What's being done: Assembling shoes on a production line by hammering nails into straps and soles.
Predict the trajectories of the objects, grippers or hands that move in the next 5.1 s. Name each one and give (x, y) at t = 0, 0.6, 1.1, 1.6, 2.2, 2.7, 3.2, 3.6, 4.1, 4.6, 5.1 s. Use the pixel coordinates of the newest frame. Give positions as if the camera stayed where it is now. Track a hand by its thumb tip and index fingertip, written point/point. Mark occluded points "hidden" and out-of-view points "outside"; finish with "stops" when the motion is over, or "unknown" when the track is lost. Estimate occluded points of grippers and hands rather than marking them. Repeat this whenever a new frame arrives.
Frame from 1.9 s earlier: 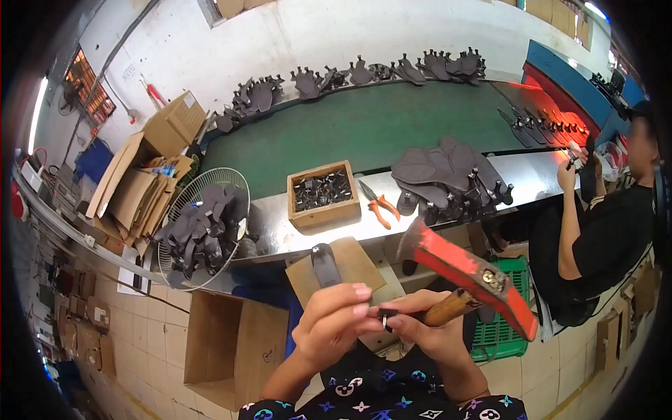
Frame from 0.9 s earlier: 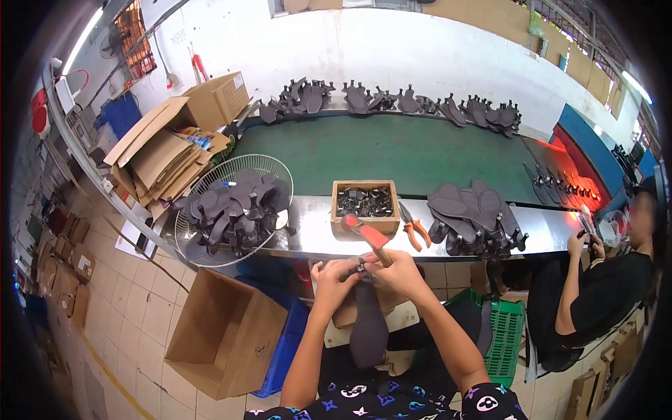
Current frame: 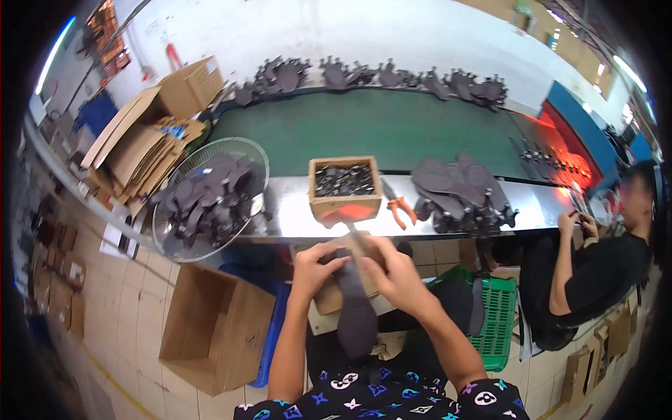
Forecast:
red-headed hammer with wooden handle: (355, 237) (366, 263) (435, 263) (366, 253) (344, 289) (344, 289) (344, 289) (344, 289) (379, 300) (404, 306) (484, 337)
dark heeled shoe sole 1: (354, 304) (356, 304) (353, 304) (365, 347) outside outside outside (255, 251) (235, 185) stops
small black heel tip with pin 1: (344, 250) (344, 250) (339, 254) (362, 306) (410, 386) (415, 398) (422, 415) hidden hidden hidden hidden
left hand: (343, 262)/(340, 247) (347, 267)/(325, 231) (347, 279)/(312, 235) (364, 321)/(367, 309) (396, 395)/(391, 404) (401, 414)/(393, 416) outside (192, 231)/(197, 220) (374, 280)/(351, 238) (327, 253)/(312, 233) (333, 190)/(328, 190)
right hand: (364, 262)/(364, 240) (376, 290)/(374, 257) (409, 297)/(420, 254) (388, 276)/(383, 244) (411, 393)/(401, 380) (416, 400)/(404, 384) (424, 416)/(419, 400) (473, 194)/(487, 184) (386, 277)/(354, 266) (423, 324)/(425, 317) (463, 337)/(461, 337)

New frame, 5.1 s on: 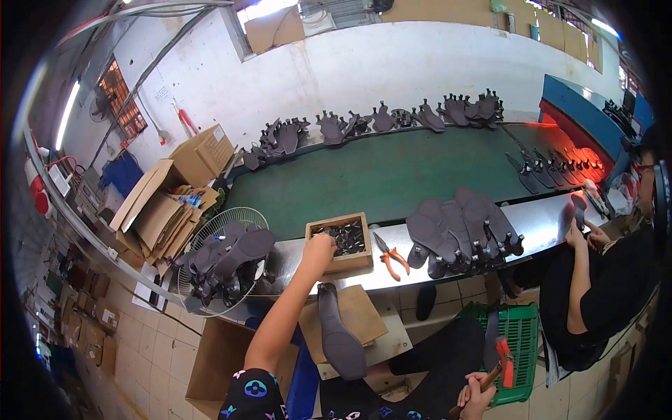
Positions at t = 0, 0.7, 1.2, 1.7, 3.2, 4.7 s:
red-headed hammer with wooden handle: (494, 375) (398, 290) (347, 282) (341, 301) (396, 297) (354, 335)
dark heeled shoe sole 2: (338, 334) (338, 334) (352, 349) (358, 352) (362, 357) (222, 256)
left hand: (335, 247)/(330, 247) (353, 326)/(347, 318) (340, 305)/(334, 297) (339, 314)/(332, 303) (335, 329)/(335, 317) (170, 288)/(159, 285)
right hand: (470, 377)/(468, 377) (360, 319)/(361, 310) (338, 302)/(338, 294) (339, 311)/(336, 300) (361, 337)/(356, 317) (450, 261)/(456, 248)

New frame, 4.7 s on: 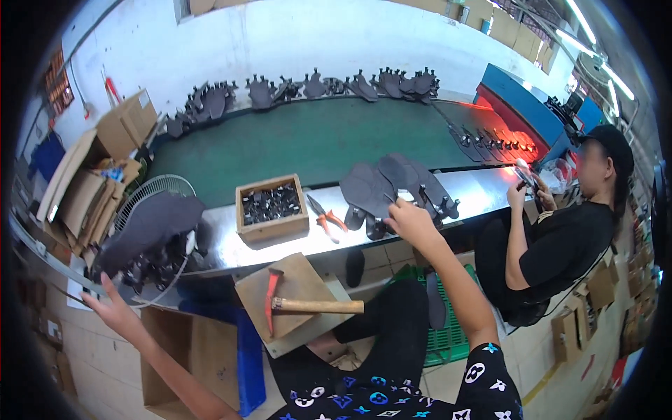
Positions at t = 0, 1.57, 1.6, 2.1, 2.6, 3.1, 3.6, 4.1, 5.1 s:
red-headed hammer with wooden handle: (296, 306) (422, 319) (419, 318) (378, 264) (384, 289) (301, 241) (287, 273) (306, 273) (338, 268)
dark heeled shoe sole 2: (149, 233) (133, 238) stops
dark heeled shoe sole 3: (391, 194) (309, 322) (309, 322) (309, 322) (309, 322) (286, 314) (302, 330) (303, 329) (306, 323)
small black heel tip with pin 3: hidden hidden hidden (310, 269) (300, 307) (279, 258) (279, 269) (279, 279) (280, 279)
left hand: (99, 279)/(89, 277) (264, 200)/(263, 196) (264, 200)/(264, 195) (299, 272)/(276, 261) (288, 309)/(270, 309) (275, 269)/(264, 258) (282, 290)/(278, 279) stops
right hand: (387, 223)/(392, 210) (404, 328)/(401, 329) (399, 326)/(397, 328) (344, 288)/(335, 267) (313, 327)/(313, 299) (284, 264)/(283, 255) (288, 283)/(280, 272) (302, 301)/(294, 271) (323, 292)/(310, 258)

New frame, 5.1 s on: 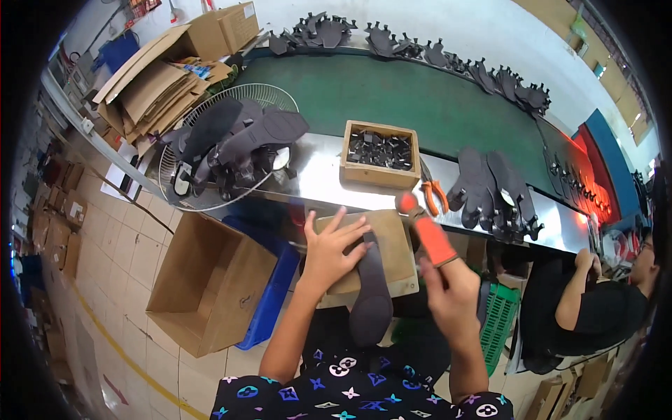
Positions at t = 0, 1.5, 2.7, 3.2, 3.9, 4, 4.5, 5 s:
red-headed hammer with wooden handle: (433, 247) (368, 268) (450, 314) (456, 337) (498, 294) (507, 271) (488, 285) (437, 218)
dark heeled shoe sole 3: (371, 289) (250, 160) (274, 136) stops
small black heel tip with pin 4: hidden hidden hidden hidden hidden (414, 190) (426, 295) (397, 243)
left hand: (366, 248)/(365, 229) (182, 167)/(165, 163) (344, 240)/(325, 213) (369, 151)/(366, 149) (386, 156)/(382, 154) (411, 195)/(405, 195) (416, 305)/(413, 307) (366, 239)/(352, 216)
right hand: (424, 267)/(431, 228) (506, 219)/(517, 212) (447, 327)/(454, 331) (439, 346)/(436, 346) (471, 299)/(471, 281) (474, 281)/(479, 258) (420, 313)/(430, 286) (405, 251)/(400, 242)

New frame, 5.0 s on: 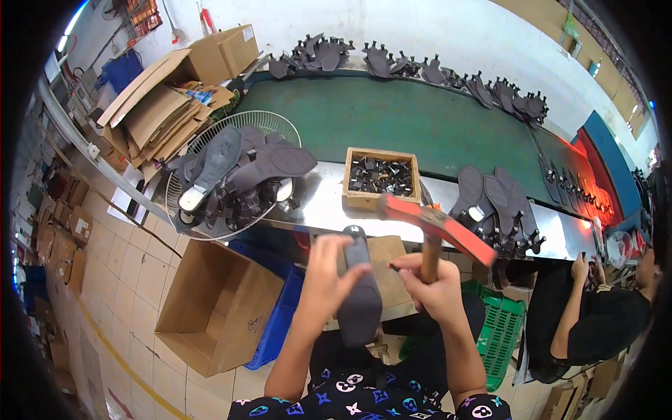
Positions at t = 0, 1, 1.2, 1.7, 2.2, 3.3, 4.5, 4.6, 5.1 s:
red-headed hammer with wooden handle: (433, 239) (350, 270) (352, 261) (400, 269) (487, 304) (363, 292) (481, 288) (411, 277) (465, 248)
dark heeled shoe sole 4: (358, 286) (370, 318) (370, 319) (370, 313) (373, 312) outside (381, 308) (382, 309) (373, 320)
small black heel tip with pin 4: (395, 267) hidden hidden (366, 262) (368, 260) (429, 410) (365, 250) (365, 252) (365, 262)
left hand: (365, 263)/(350, 242) (362, 271)/(361, 255) (361, 271)/(358, 252) (368, 272)/(367, 259) (371, 282)/(341, 229) outside (371, 276)/(363, 243) (371, 287)/(363, 253) (362, 281)/(364, 264)
right hand: (403, 273)/(397, 265) (377, 276)/(370, 262) (375, 274)/(369, 257) (410, 316)/(415, 277) (434, 333)/(435, 309) (430, 417)/(423, 399) (430, 321)/(440, 317) (405, 319)/(410, 310) (445, 284)/(449, 280)

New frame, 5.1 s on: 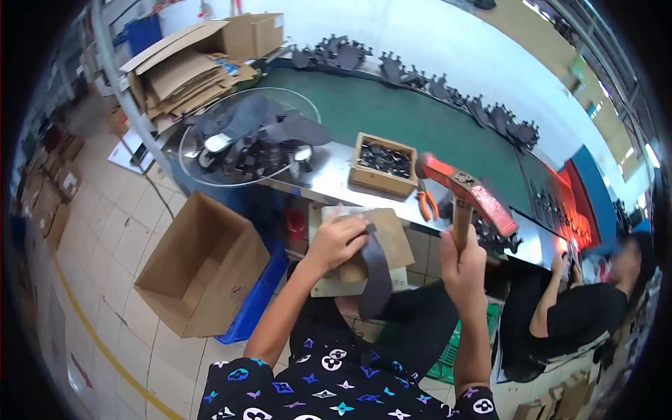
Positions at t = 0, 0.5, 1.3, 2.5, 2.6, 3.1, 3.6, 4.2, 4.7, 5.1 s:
red-headed hammer with wooden handle: (463, 207) (370, 257) (370, 257) (370, 257) (370, 257) (370, 257) (370, 257) (401, 287) (469, 329) (467, 309)
dark heeled shoe sole 4: (375, 273) (387, 379) (411, 374) (503, 313) stops
dark heeled shoe sole 5: hidden hidden hidden hidden hidden (392, 160) (324, 128) stops
dark heeled shoe sole 6: hidden hidden hidden hidden hidden hidden (495, 190) (368, 260) (360, 256) (360, 256)
small black heel tip with pin 4: (371, 227) (406, 334) (436, 352) hidden hidden hidden hidden hidden hidden hidden
left hand: (365, 243)/(369, 229) (404, 348)/(408, 354) (427, 365)/(437, 369) (485, 271)/(487, 246) (484, 273)/(485, 248) (433, 152)/(434, 135) (342, 153)/(312, 98) (375, 231)/(361, 189) (389, 161)/(392, 157) (384, 164)/(385, 162)
right hand: (446, 235)/(448, 235) (392, 287)/(391, 261) (444, 358)/(433, 335) (496, 294)/(504, 290) (509, 246)/(519, 244) (500, 201)/(498, 194) (493, 176)/(488, 183) (424, 310)/(428, 294) (450, 329)/(444, 330) (448, 308)/(443, 307)

